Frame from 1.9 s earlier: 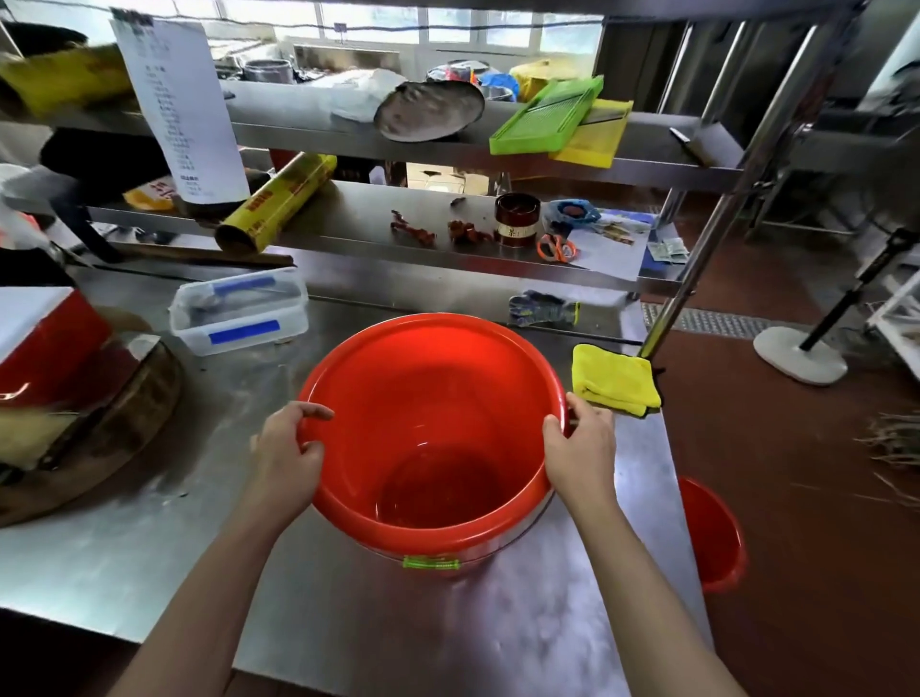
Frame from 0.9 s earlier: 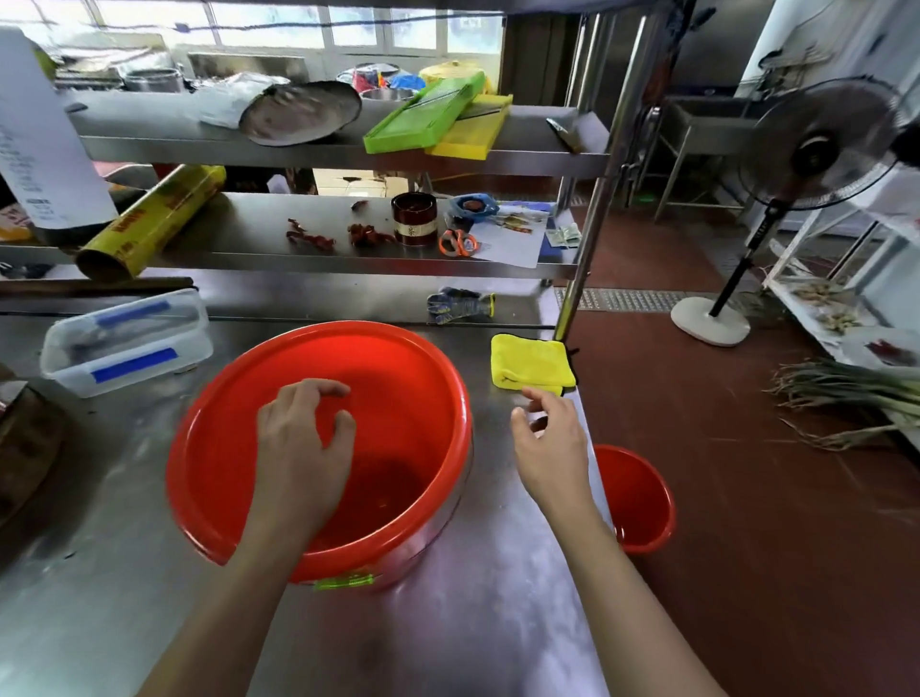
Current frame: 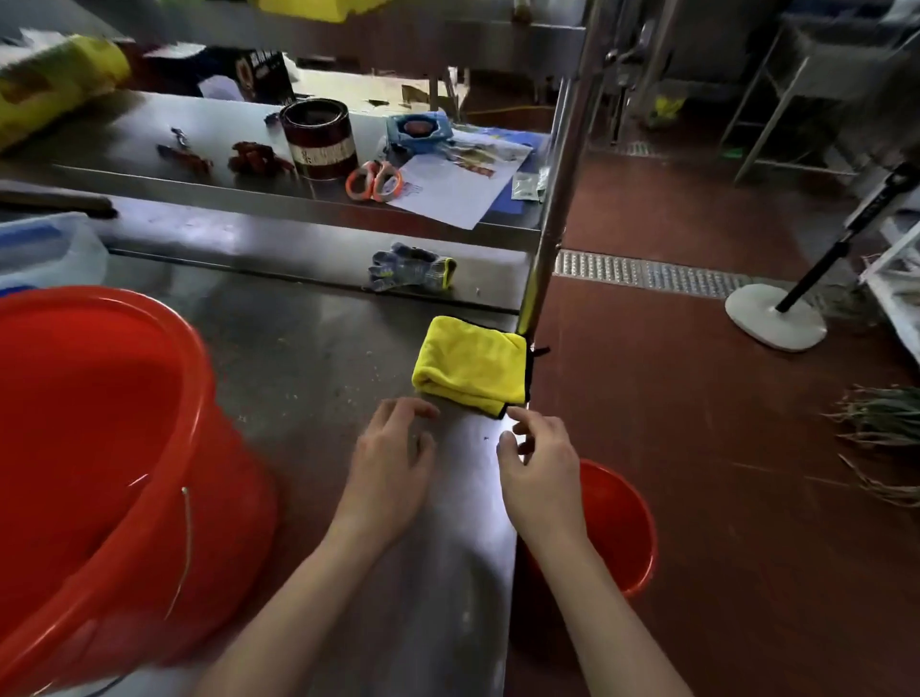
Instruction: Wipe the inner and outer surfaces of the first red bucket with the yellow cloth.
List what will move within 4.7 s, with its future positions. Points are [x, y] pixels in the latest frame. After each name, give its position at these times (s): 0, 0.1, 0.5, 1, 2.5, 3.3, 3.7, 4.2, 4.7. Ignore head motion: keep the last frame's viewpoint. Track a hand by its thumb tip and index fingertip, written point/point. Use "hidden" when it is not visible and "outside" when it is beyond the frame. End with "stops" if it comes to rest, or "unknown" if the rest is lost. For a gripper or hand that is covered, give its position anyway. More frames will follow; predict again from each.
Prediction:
red plastic bucket: [108, 489] [108, 489] [108, 489] [108, 489] [108, 489] [108, 489] [108, 489] [108, 489] [167, 467]
yellow cloth with black trim: [473, 365] [473, 365] [473, 365] [477, 360] [404, 441] [222, 578] [222, 609] [194, 491] [113, 527]
left hand: [420, 438]/[434, 418] [426, 429]/[437, 409] [432, 396]/[431, 378] [443, 378]/[438, 365] [285, 569]/[318, 521] outside outside outside outside
right hand: [507, 430]/[507, 407] [502, 422]/[500, 402] [479, 399]/[482, 379] [470, 405]/[478, 378] [427, 491]/[409, 416] [145, 662]/[223, 559] outside/[208, 613] [72, 572]/[121, 501] [2, 686]/outside

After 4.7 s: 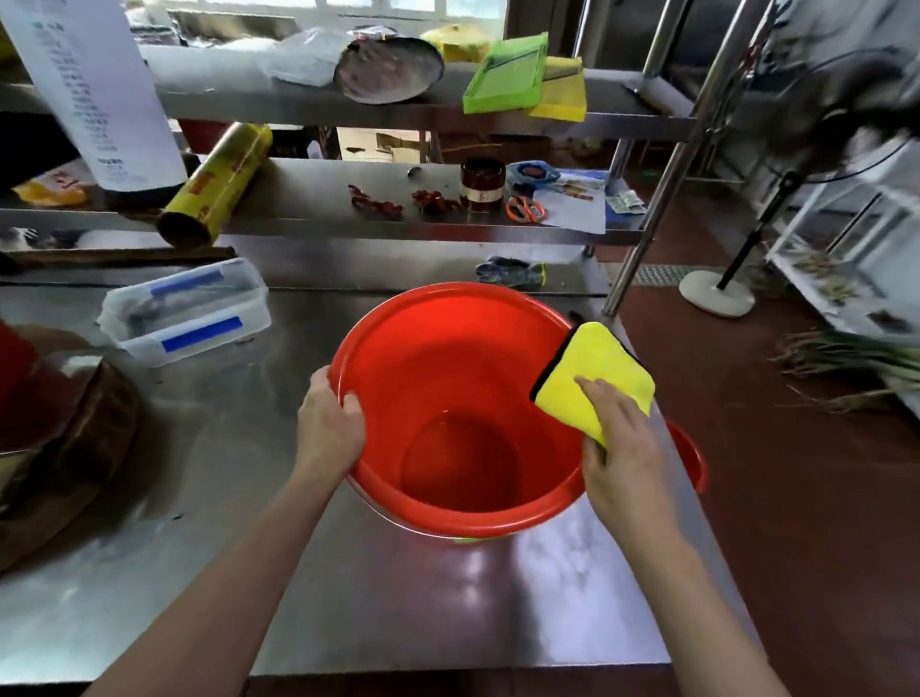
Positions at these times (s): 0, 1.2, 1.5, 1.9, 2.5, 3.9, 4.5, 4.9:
red plastic bucket: [460, 410] [484, 452] [488, 456] [499, 465] [509, 475] [505, 459] [480, 428] [475, 418]
yellow cloth with black trim: [592, 379] [623, 451] [628, 417] [623, 371] [526, 314] [392, 457] [483, 491] [534, 449]
left hand: [347, 392]/[336, 369] [360, 424]/[345, 373] [362, 424]/[352, 371] [369, 423]/[357, 371] [375, 426]/[363, 372] [349, 392]/[349, 362] [339, 393]/[321, 363] [348, 394]/[322, 354]
right hand: [593, 446]/[582, 386] [599, 485]/[651, 433] [618, 450]/[660, 397] [628, 408]/[633, 348] [516, 341]/[501, 295] [411, 491]/[374, 447] [523, 517]/[482, 481] [568, 487]/[537, 432]

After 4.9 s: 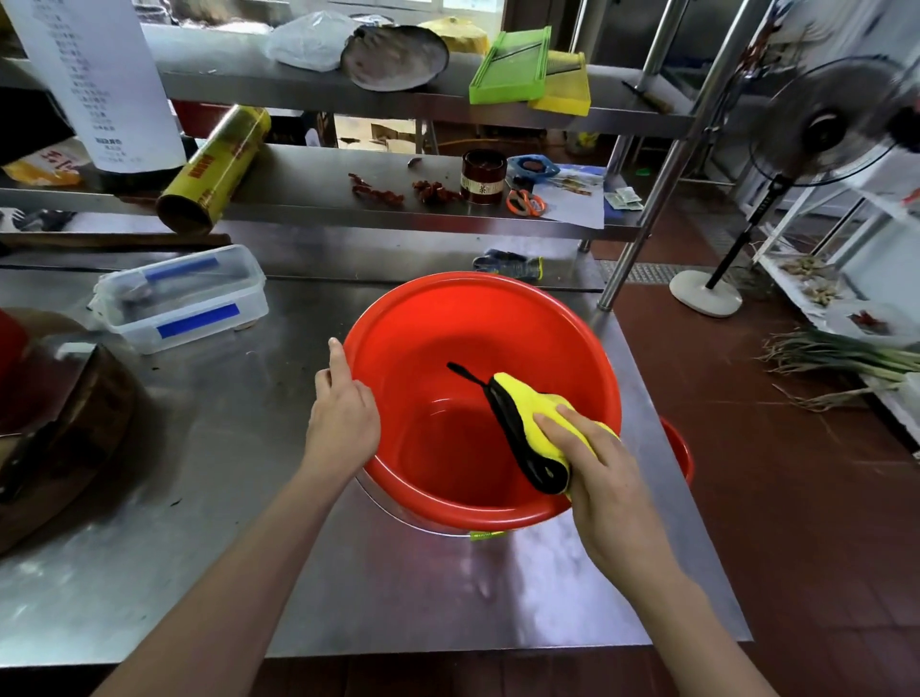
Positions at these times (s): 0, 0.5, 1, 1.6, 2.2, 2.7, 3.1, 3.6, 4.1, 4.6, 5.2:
red plastic bucket: [480, 402] [467, 394] [470, 394] [466, 392] [467, 394] [471, 396] [474, 396] [481, 392] [485, 388] [489, 372] [494, 377]
yellow cloth with black trim: [539, 431] [587, 382] [580, 369] [572, 338] [518, 288] [524, 285] [535, 291] [453, 291] [447, 302] [406, 352] [411, 347]
left hand: [356, 377]/[330, 337] [352, 371]/[329, 337] [381, 353]/[361, 307] [383, 307]/[395, 273] [384, 311]/[397, 275] [383, 306]/[394, 272] [386, 305]/[396, 272] [384, 307]/[396, 274] [388, 304]/[397, 275] [397, 274]/[398, 275] [383, 274]/[399, 278]
right hand: [571, 468]/[543, 414] [586, 410]/[570, 373] [574, 391]/[565, 363] [572, 352]/[586, 304] [508, 293]/[498, 258] [529, 301]/[504, 277] [533, 316]/[513, 291] [446, 291]/[462, 268] [434, 279]/[461, 301] [401, 337]/[387, 338] [393, 314]/[375, 332]

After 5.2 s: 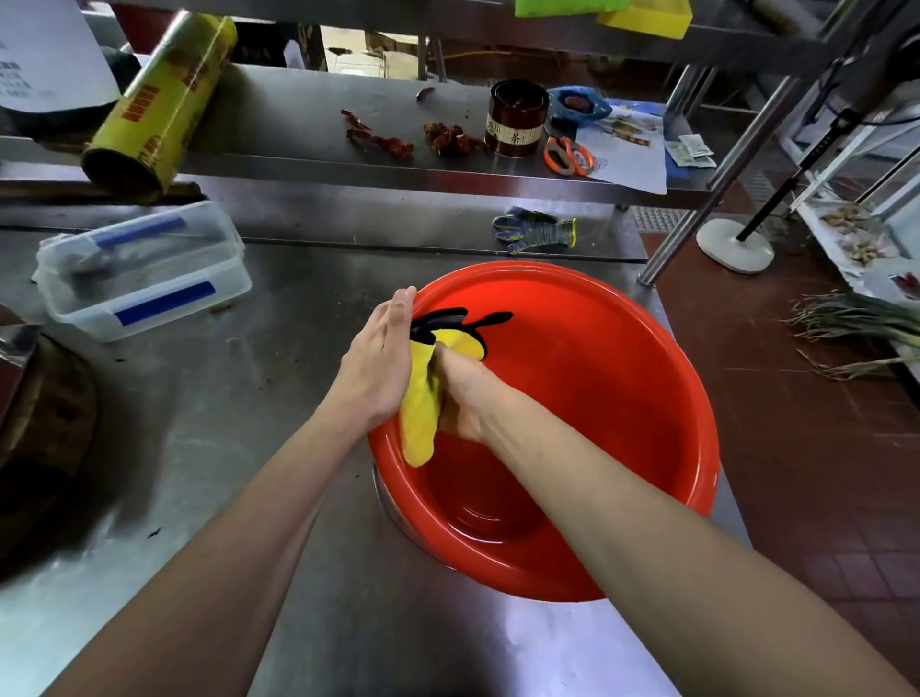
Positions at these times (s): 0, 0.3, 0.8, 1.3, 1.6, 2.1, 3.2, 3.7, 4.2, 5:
red plastic bucket: [543, 431] [541, 430] [533, 426] [532, 430] [535, 431] [541, 447] [540, 435] [547, 452] [553, 457] [554, 457]
yellow cloth with black trim: [431, 377] [426, 424] [484, 518] [610, 522] [604, 518] [483, 533] hidden [535, 564] [436, 475] [456, 385]
left hand: [396, 291]/[415, 284] [392, 288]/[411, 285] [398, 333]/[402, 280] [404, 335]/[412, 284] [409, 333]/[416, 283] [414, 339]/[424, 288] [408, 341]/[416, 292] [423, 337]/[437, 288] [425, 337]/[438, 286] [419, 341]/[434, 288]
right hand: [407, 335]/[383, 354] [409, 399]/[394, 407] [470, 507]/[464, 527] [575, 516]/[605, 505] [581, 515]/[595, 497] [448, 512]/[448, 535] unknown

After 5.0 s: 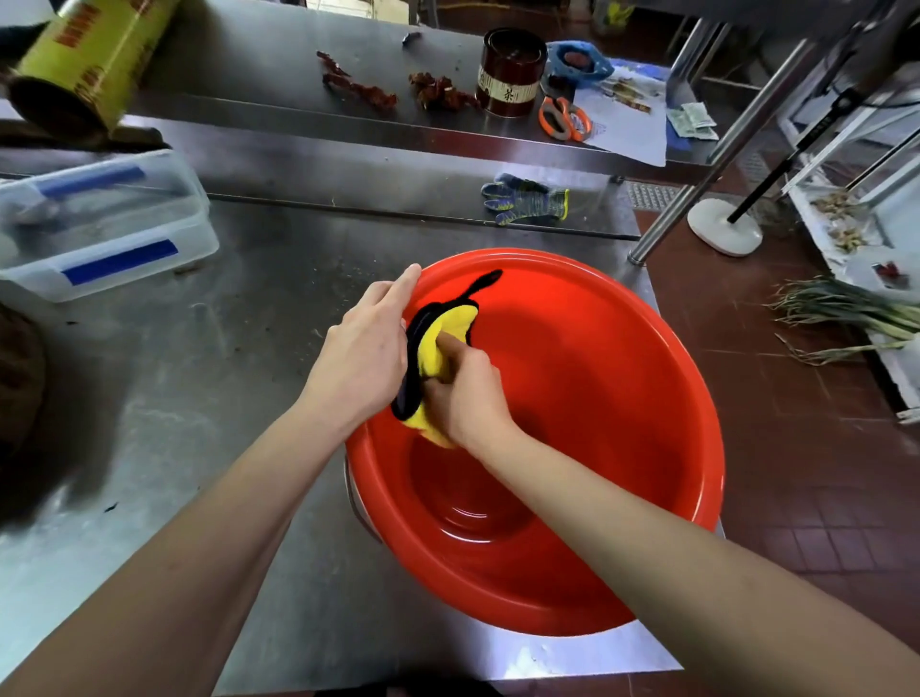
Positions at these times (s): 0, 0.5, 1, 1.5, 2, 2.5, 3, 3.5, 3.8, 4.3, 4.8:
yellow cloth with black trim: [434, 362] [480, 319] [555, 352] [528, 360] [533, 381] [500, 393] [469, 405] [451, 461] [458, 448] [478, 425] [503, 423]
right hand: [428, 379]/[426, 340] [479, 363]/[461, 338] [534, 385]/[528, 369] [512, 396]/[495, 417] [521, 357]/[494, 378] unknown

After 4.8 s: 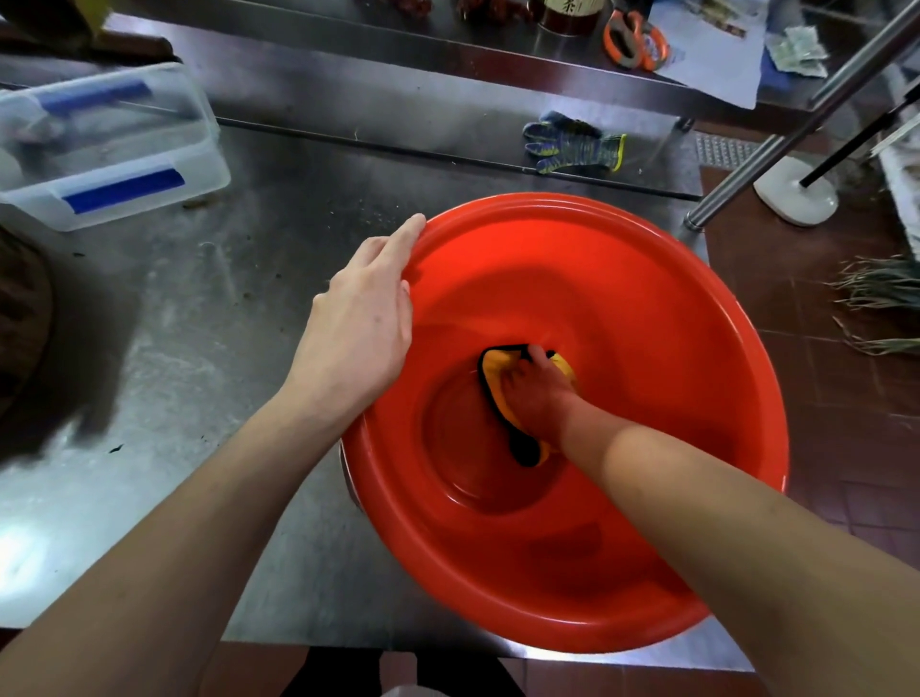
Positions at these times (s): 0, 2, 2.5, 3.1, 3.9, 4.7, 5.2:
red plastic bucket: [565, 423] [570, 422] [574, 421] [571, 425] [569, 428] [550, 419] [536, 411]
yellow cloth with black trim: [523, 400] [544, 453] [495, 505] [491, 515] [451, 476] [576, 572] [740, 554]
right hand: [517, 392]/[515, 385] [542, 465]/[551, 450] [471, 491]/[463, 483] [465, 496]/[431, 469] [436, 455]/[410, 434] [588, 571]/[521, 547] [691, 585]/[698, 497]

